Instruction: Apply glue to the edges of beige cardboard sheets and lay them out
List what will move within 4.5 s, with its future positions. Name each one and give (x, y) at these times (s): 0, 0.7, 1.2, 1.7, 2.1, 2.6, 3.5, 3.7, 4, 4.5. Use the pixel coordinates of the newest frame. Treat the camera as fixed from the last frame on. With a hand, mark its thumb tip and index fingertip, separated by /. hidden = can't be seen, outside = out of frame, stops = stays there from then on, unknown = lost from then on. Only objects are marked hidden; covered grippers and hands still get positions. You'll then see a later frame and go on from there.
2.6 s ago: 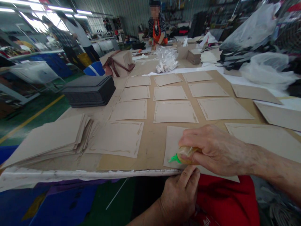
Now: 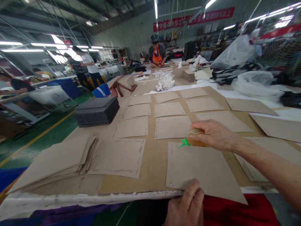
glue bottle with green nozzle: (196, 138) (197, 136) (213, 137) (220, 138) (234, 138) (238, 142) (277, 178) (283, 182) outside (284, 186)
left hand: (199, 203)/(201, 190) (197, 205)/(200, 190) (196, 203)/(200, 190) (195, 202)/(199, 190) (195, 200)/(199, 189) (193, 199)/(199, 189) (196, 199)/(201, 189) stops
right hand: (188, 135)/(193, 137) (192, 135)/(200, 135) (206, 135)/(214, 136) (213, 135)/(220, 137) (228, 135)/(234, 137) (231, 138)/(236, 141) (264, 172)/(268, 176) (276, 183)/(274, 184) (289, 196)/(283, 194) (274, 182)/(272, 183)

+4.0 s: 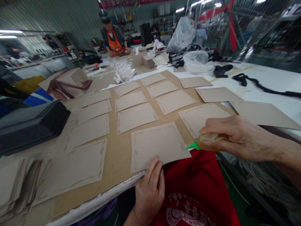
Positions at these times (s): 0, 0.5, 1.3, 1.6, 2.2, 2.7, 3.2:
glue bottle with green nozzle: (210, 142) (204, 137) (218, 151) (218, 150) (240, 148) (240, 153) (245, 156)
left hand: (160, 172)/(163, 162) (160, 172)/(162, 162) (160, 172)/(163, 162) (161, 173)/(163, 162) (179, 159)/(176, 157) (178, 157)/(175, 160) (178, 156)/(175, 160)
right hand: (203, 143)/(204, 143) (198, 137)/(200, 137) (212, 152)/(210, 152) (210, 149)/(206, 148) (243, 143)/(239, 137) (243, 150)/(235, 143) (249, 151)/(240, 144)

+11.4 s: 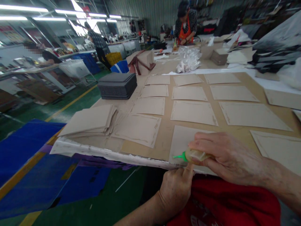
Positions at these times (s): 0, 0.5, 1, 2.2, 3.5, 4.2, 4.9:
glue bottle with green nozzle: (198, 156) (197, 149) (197, 143) (199, 131) (217, 126) (252, 129) (274, 148)

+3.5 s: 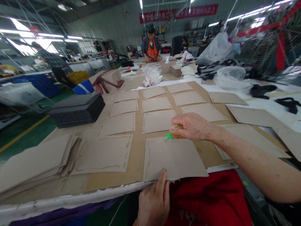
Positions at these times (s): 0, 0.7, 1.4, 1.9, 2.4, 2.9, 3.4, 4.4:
glue bottle with green nozzle: (177, 132) (201, 128) (215, 140) (232, 163) (238, 168) (252, 174) (233, 160) (261, 172)
left hand: (166, 183)/(166, 172) (165, 184)/(165, 172) (166, 182)/(166, 172) (166, 183)/(165, 172) (166, 182)/(165, 171) (168, 183)/(165, 171) (183, 176)/(183, 170) (206, 168)/(199, 165)
right hand: (175, 130)/(180, 130) (197, 126)/(200, 126) (210, 140)/(211, 141) (222, 158)/(219, 157) (237, 171)/(238, 175) (248, 174)/(243, 173) (225, 156)/(222, 155) (264, 167)/(256, 159)

